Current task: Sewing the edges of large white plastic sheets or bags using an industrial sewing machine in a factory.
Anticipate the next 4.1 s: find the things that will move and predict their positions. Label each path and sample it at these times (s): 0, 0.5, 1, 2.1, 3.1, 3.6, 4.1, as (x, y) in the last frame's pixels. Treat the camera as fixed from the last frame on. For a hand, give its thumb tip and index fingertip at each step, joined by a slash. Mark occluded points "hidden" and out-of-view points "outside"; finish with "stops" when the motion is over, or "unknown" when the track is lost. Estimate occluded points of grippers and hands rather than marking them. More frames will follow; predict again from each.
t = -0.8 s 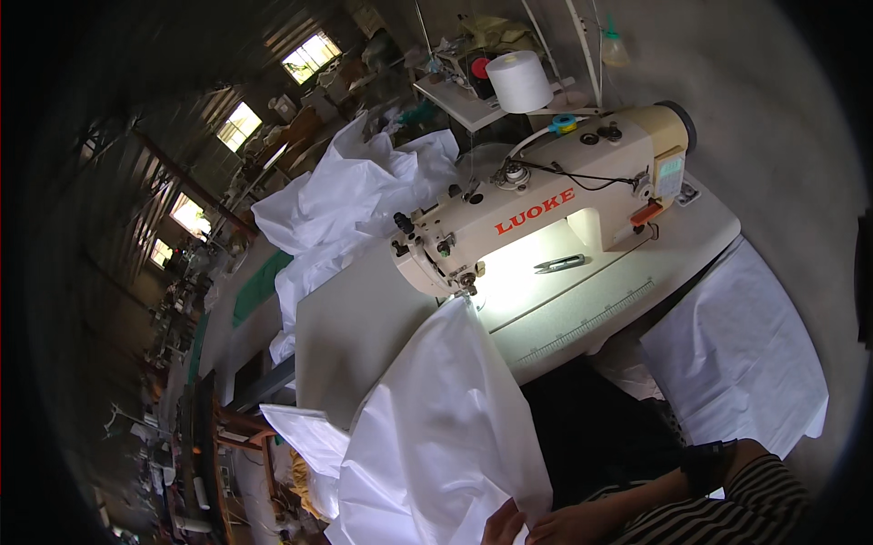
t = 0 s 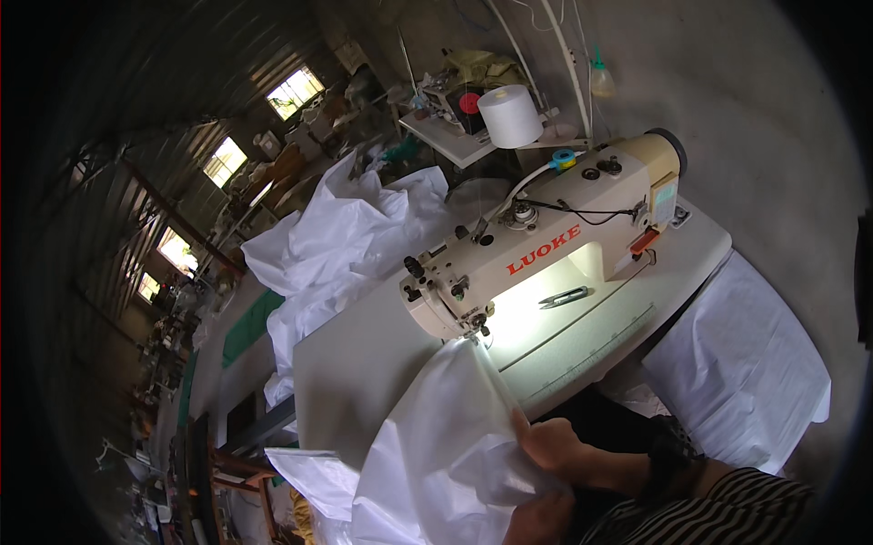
large white plastic sheet: (436, 456) (430, 441) (438, 442) (439, 447) (424, 420) (428, 456) (425, 458)
left hand: (565, 507)/(564, 505) (537, 482)/(541, 478) (441, 461)/(418, 448) (324, 461)/(291, 458) (306, 394)/(305, 388) (508, 514)/(495, 511) (496, 528)/(463, 525)
right hand: (528, 436)/(522, 407) (515, 425)/(513, 399) (523, 413)/(510, 389) (604, 503)/(588, 495) (608, 492)/(611, 487) (603, 477)/(599, 461) (574, 520)/(579, 513)

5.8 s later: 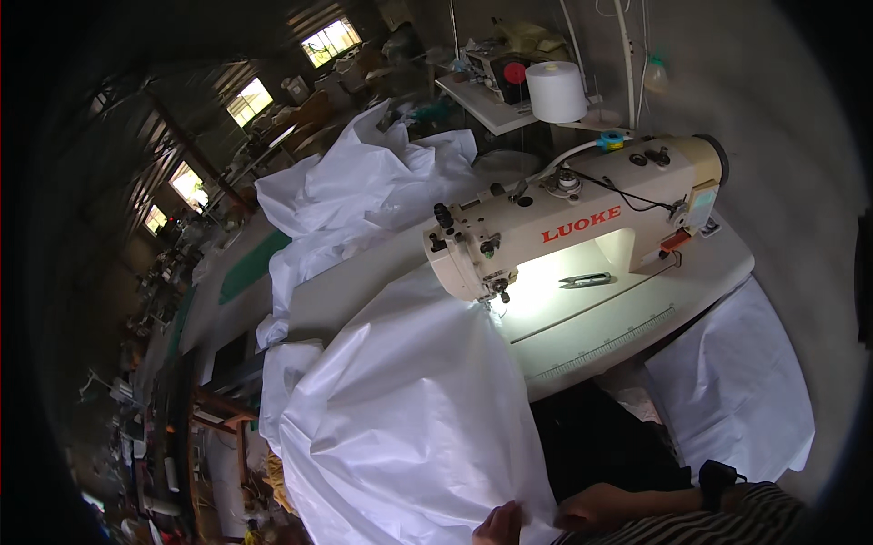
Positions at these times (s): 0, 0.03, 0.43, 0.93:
left hand: (515, 511)/(512, 504) (518, 511)/(514, 504) (528, 513)/(525, 504) (536, 500)/(535, 498)
right hand: (559, 525)/(566, 520) (558, 530)/(565, 525) outside/(546, 539) (507, 429)/(508, 396)

